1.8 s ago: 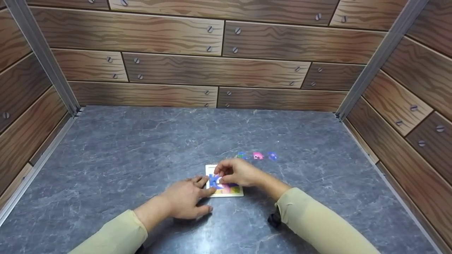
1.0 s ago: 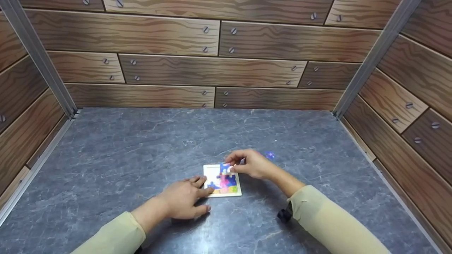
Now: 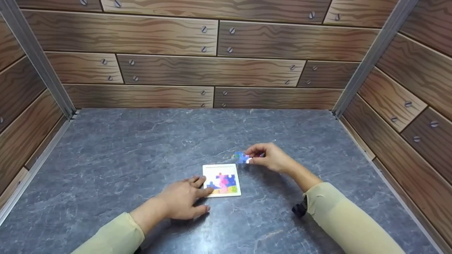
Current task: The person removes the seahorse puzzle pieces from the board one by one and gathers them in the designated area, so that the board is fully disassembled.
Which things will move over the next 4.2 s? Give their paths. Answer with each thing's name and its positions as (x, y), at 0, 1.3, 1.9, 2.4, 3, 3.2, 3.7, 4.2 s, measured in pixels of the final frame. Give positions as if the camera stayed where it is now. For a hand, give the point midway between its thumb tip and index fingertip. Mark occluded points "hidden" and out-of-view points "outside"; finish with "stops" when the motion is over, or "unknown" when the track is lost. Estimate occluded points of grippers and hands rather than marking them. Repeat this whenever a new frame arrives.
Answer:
blue puzzle piece with white patch: (244, 158) (244, 167) stops
right hand: (253, 161) (252, 169) stops

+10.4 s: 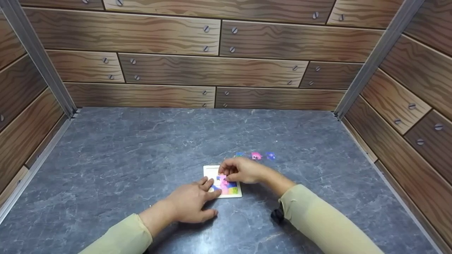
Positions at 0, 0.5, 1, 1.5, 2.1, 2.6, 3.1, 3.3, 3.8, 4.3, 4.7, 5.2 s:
pink puzzle piece: (222, 179) (223, 180) (222, 179) (223, 179) (222, 179) (222, 177) (228, 171) (232, 167) (244, 165) (253, 163) (258, 163) (259, 166)
right hand: (231, 179) (230, 179) (230, 178) (230, 179) (229, 178) (230, 176) (236, 168) (240, 167) (252, 165) (261, 163) (267, 164) (268, 166)

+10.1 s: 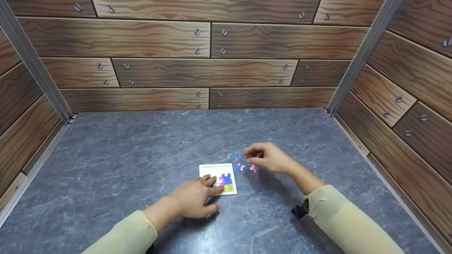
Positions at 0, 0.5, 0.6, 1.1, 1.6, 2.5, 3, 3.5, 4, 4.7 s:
right hand: (251, 161) (236, 173) (235, 175) (233, 180) stops

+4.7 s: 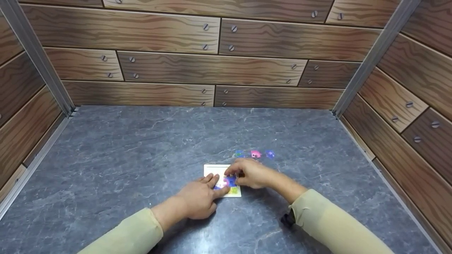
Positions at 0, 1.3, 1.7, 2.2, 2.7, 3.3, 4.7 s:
blue puzzle piece with pink tab: (230, 181) (231, 180) (231, 176) (241, 168) (257, 163) (269, 163) (274, 167)
right hand: (237, 181) (237, 182) (239, 177) (248, 170) (264, 166) (276, 165) (281, 168)

